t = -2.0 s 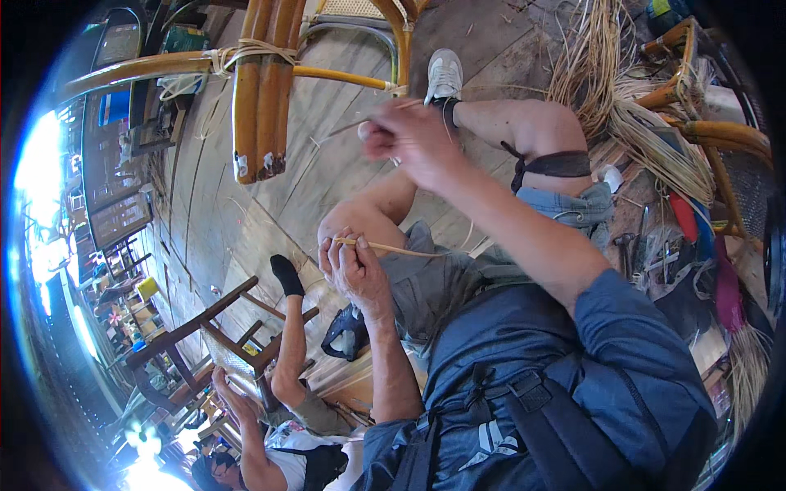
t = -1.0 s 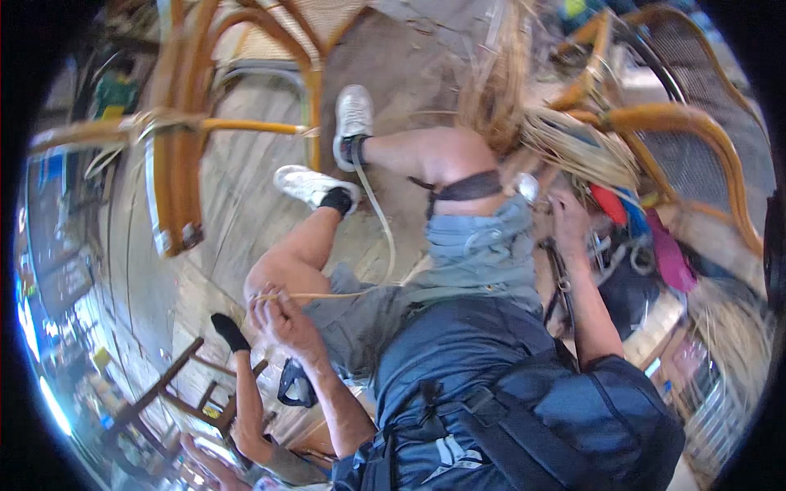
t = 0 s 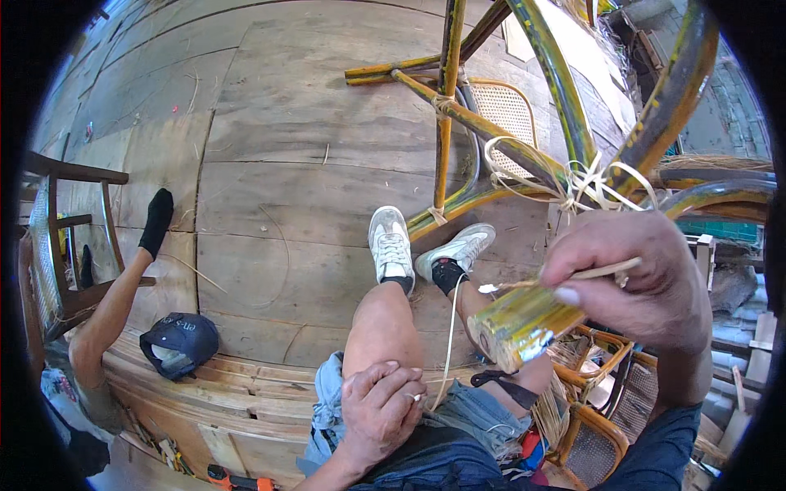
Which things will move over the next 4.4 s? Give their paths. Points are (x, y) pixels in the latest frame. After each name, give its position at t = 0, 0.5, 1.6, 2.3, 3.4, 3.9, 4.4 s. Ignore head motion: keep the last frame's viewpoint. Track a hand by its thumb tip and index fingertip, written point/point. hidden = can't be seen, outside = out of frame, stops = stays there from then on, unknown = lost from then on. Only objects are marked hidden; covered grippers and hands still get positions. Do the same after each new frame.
thin wooden glue stick: (567, 276) (551, 265) (548, 329) (593, 355) hidden hidden hidden
long pale rattan strip: (448, 350) (447, 343) (450, 347) (456, 366) (484, 408) (475, 326) (485, 331)
left hand: (417, 397)/(421, 386) (410, 399)/(414, 387) (407, 397)/(408, 388) (406, 393)/(409, 388) (493, 403)/(478, 390) (477, 361)/(506, 340) (477, 326)/(494, 298)
right hand: (572, 291)/(565, 284) (539, 276)/(539, 272) (568, 371)/(568, 351) (627, 394)/(623, 381) (485, 422)/(490, 405) (472, 362)/(449, 360) (482, 357)/(457, 360)

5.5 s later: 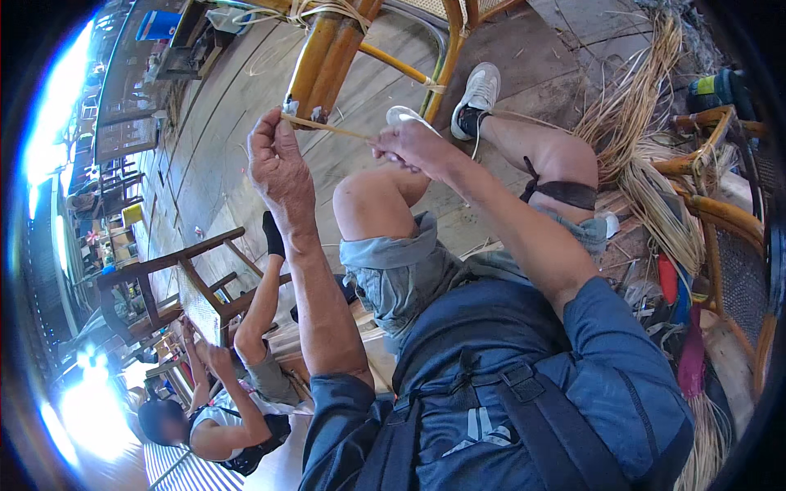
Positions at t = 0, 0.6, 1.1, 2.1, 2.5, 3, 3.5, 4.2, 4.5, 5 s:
long pale rattan strip: (334, 129) (315, 122) (326, 129) (286, 107) (279, 111) (222, 122) (286, 84) (357, 120) (359, 126) (339, 129)
left hand: (284, 121)/(281, 114) (281, 122)/(278, 114) (299, 123)/(286, 121) (325, 131)/(299, 122) (325, 128)/(302, 119) (317, 124)/(296, 119) (317, 120)/(295, 114) (317, 122)/(302, 114) (309, 124)/(297, 116) (301, 128)/(289, 118)
right hand: (369, 138)/(378, 157) (337, 122)/(351, 139) (329, 116)/(328, 121) (279, 122)/(264, 109) (342, 104)/(336, 77) (222, 114)/(222, 95) (312, 96)/(307, 104) (392, 122)/(397, 127) (402, 143)/(402, 154) (371, 138)/(380, 146)

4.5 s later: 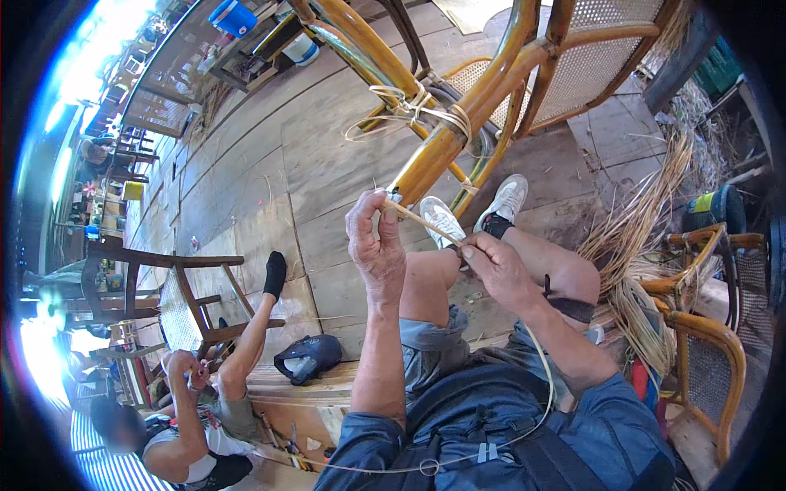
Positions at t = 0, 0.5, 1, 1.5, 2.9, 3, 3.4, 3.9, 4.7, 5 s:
long pale rattan strip: (432, 227) (410, 221) (397, 213) (393, 213) (372, 184) (378, 182) (382, 152) (434, 218) (434, 215) (427, 213)
left hand: (391, 209)/(382, 198) (385, 212)/(376, 197) (384, 208)/(372, 196) (385, 209)/(369, 195) (418, 230)/(388, 202) (416, 228)/(391, 201) (409, 216)/(392, 194) (405, 204)/(391, 187) stops
right hand: (463, 252)/(458, 259) (430, 235)/(432, 243) (412, 221)/(415, 229) (401, 214)/(404, 217) (375, 196)/(355, 168) (371, 187)/(366, 158) (447, 198)/(423, 194) (455, 237)/(446, 239) (456, 229)/(457, 233) (442, 225)/(446, 244)

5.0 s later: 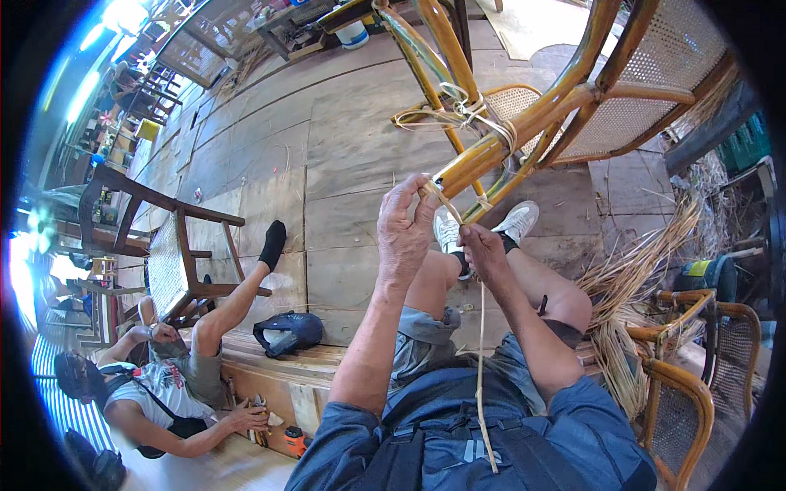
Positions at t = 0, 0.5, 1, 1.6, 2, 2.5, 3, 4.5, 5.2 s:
long pale rattan strip: (453, 212) (438, 204) (430, 202) (430, 195) (435, 184) (420, 159) (404, 102) (448, 210) (452, 223)
left hand: (433, 198)/(424, 181) (428, 200)/(421, 183) (427, 199)/(417, 181) (437, 218)/(418, 191) (443, 230)/(435, 196) (447, 225)/(436, 194) (442, 210)/(435, 185) (434, 219)/(437, 211) (435, 217)/(446, 218)
right hand: (462, 228)/(460, 247) (445, 216)/(445, 236) (437, 204)/(436, 227) (420, 181)/(423, 185) (417, 176)/(422, 162) (488, 223)/(486, 215) (400, 139)/(392, 141) (503, 190)/(486, 200) (531, 212)/(504, 212)

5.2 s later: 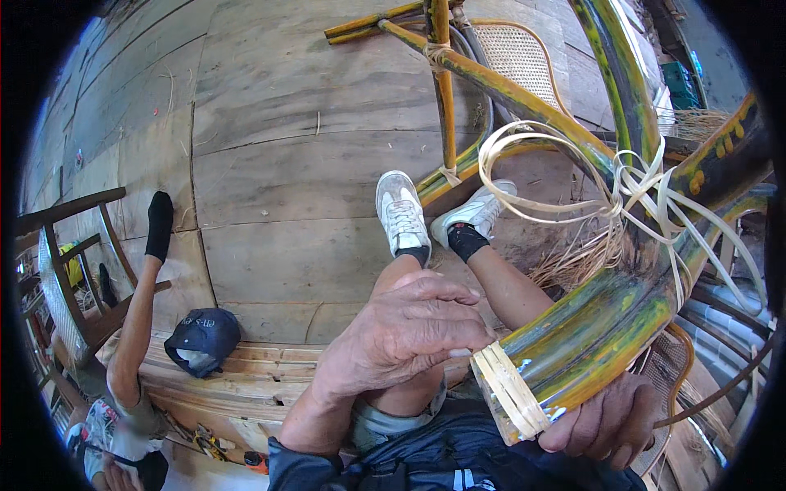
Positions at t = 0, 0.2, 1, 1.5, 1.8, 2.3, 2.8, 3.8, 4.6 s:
long pale rattan strip: (511, 390) (513, 390) (511, 391) (513, 386) (540, 415) (567, 426) (528, 344) (580, 376) (509, 447)
left hand: (470, 358)/(480, 342) (471, 358)/(481, 343) (453, 390)/(458, 354) (497, 421)/(477, 365) (507, 407)/(523, 377) (512, 386)/(517, 358) (502, 379)/(521, 363) (505, 388)/(541, 344) (496, 374)/(525, 330)
right hand: (634, 439)/(616, 455) (638, 430)/(618, 450) (645, 437)/(625, 453) (638, 446)/(606, 461) (654, 432)/(607, 442) (636, 461)/(605, 458) (593, 329)/(593, 314) (568, 429)/(564, 420) (550, 481)/(557, 467)

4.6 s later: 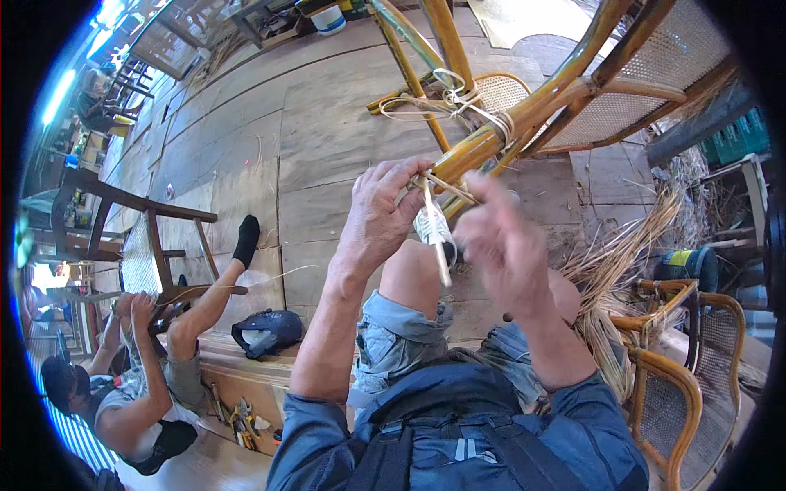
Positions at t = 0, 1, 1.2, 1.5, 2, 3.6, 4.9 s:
long pale rattan strip: (436, 233) (410, 247) (406, 245) (404, 245) (427, 249) (356, 213) (359, 210)
left hand: (420, 193)/(420, 160) (417, 191)/(419, 168) (413, 190)/(413, 165) (411, 194)/(397, 162) (382, 176)/(426, 187) (364, 186)/(377, 160) (368, 179)/(379, 154)
right hand: (454, 230)/(456, 220) (438, 202)/(435, 219) (435, 203)/(431, 222) (428, 199)/(428, 213) (434, 198)/(452, 177) (569, 384)/(573, 379) (579, 386)/(579, 385)

